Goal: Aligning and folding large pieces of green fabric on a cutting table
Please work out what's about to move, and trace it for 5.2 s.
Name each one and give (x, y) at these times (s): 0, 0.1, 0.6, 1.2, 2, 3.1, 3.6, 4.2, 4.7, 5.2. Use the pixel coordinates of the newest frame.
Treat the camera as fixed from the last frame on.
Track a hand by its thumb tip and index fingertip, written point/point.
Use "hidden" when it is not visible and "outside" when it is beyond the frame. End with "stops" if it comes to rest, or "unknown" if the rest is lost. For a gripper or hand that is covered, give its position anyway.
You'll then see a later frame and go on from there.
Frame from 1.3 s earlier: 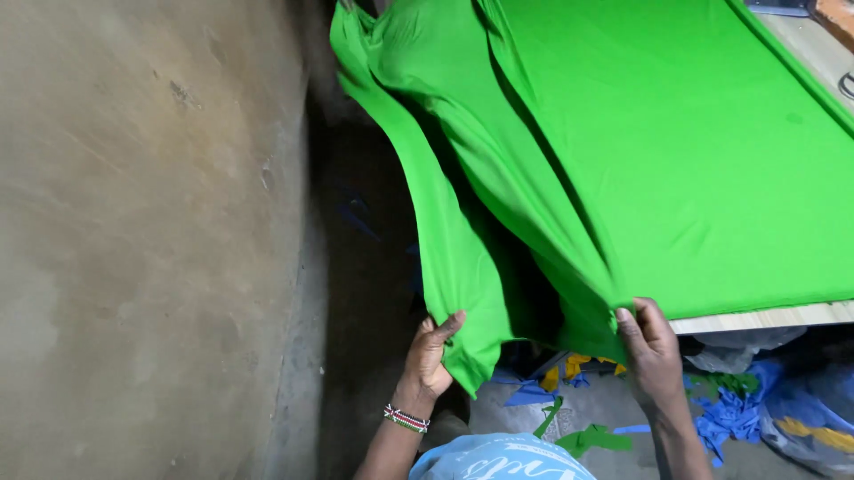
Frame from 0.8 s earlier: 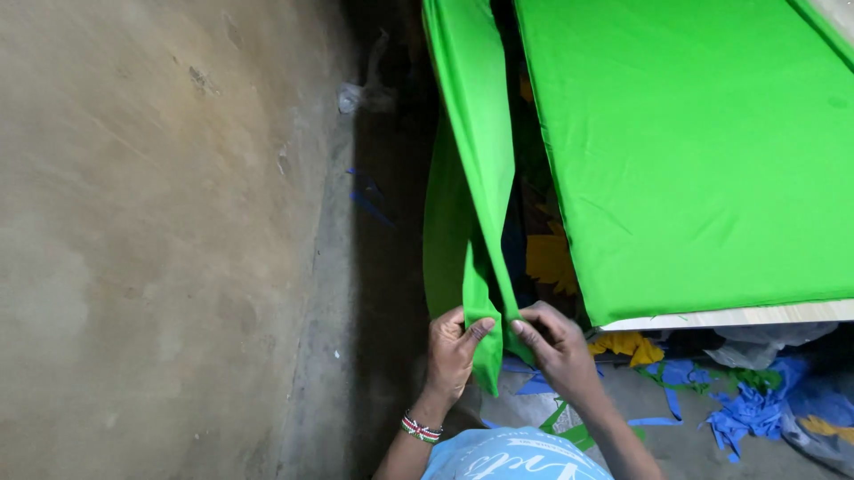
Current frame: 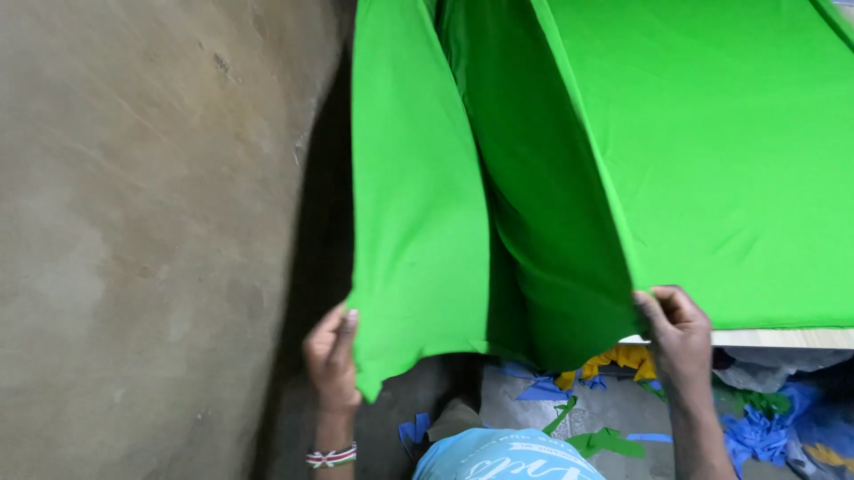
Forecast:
large green fabric piece: (487, 200) (480, 193) (449, 177) (465, 164) (464, 168) (482, 197) (484, 207) (488, 195) (473, 235) (489, 233)
left hand: (357, 314)/(361, 300) (411, 317)/(413, 305) (489, 273)/(477, 263) (467, 276)/(473, 276) (469, 301)/(477, 299) (457, 314)/(460, 313) (441, 310)/(446, 311) (462, 337)/(471, 332) (461, 339)/(470, 336) (439, 340)/(450, 342)
right hand: (637, 297)/(638, 304) (584, 300)/(584, 299) (490, 289)/(489, 286) (482, 300)/(483, 297) (488, 311)/(486, 307) (481, 316)/(477, 310) (471, 326)/(467, 321) (482, 347)/(480, 331) (476, 349)/(474, 343) (462, 363)/(467, 367)

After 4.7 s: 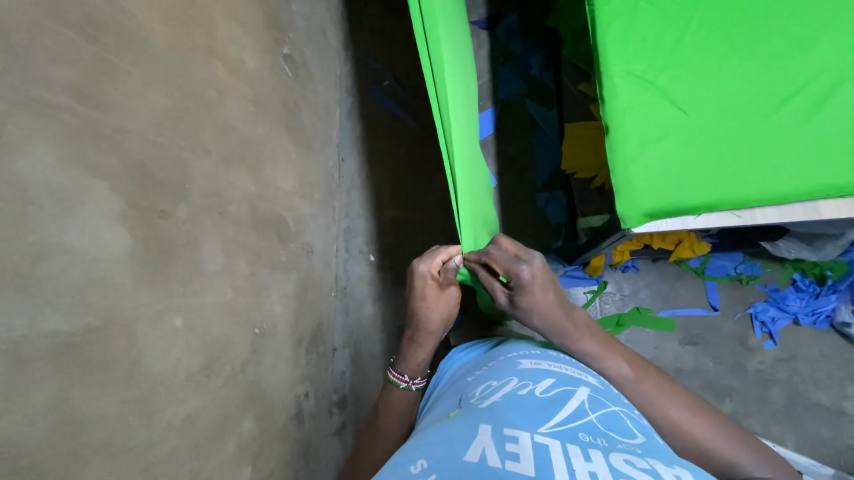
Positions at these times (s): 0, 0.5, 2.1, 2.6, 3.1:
large green fabric piece: (458, 140) (476, 135) (321, 137) (225, 101) (354, 103)
left hand: (458, 256)/(468, 252) (433, 261)/(444, 261) unknown
right hand: (470, 268)/(466, 262) (455, 284)/(459, 288) (481, 209)/(487, 221) (490, 251)/(481, 250) (636, 225)/(637, 238)

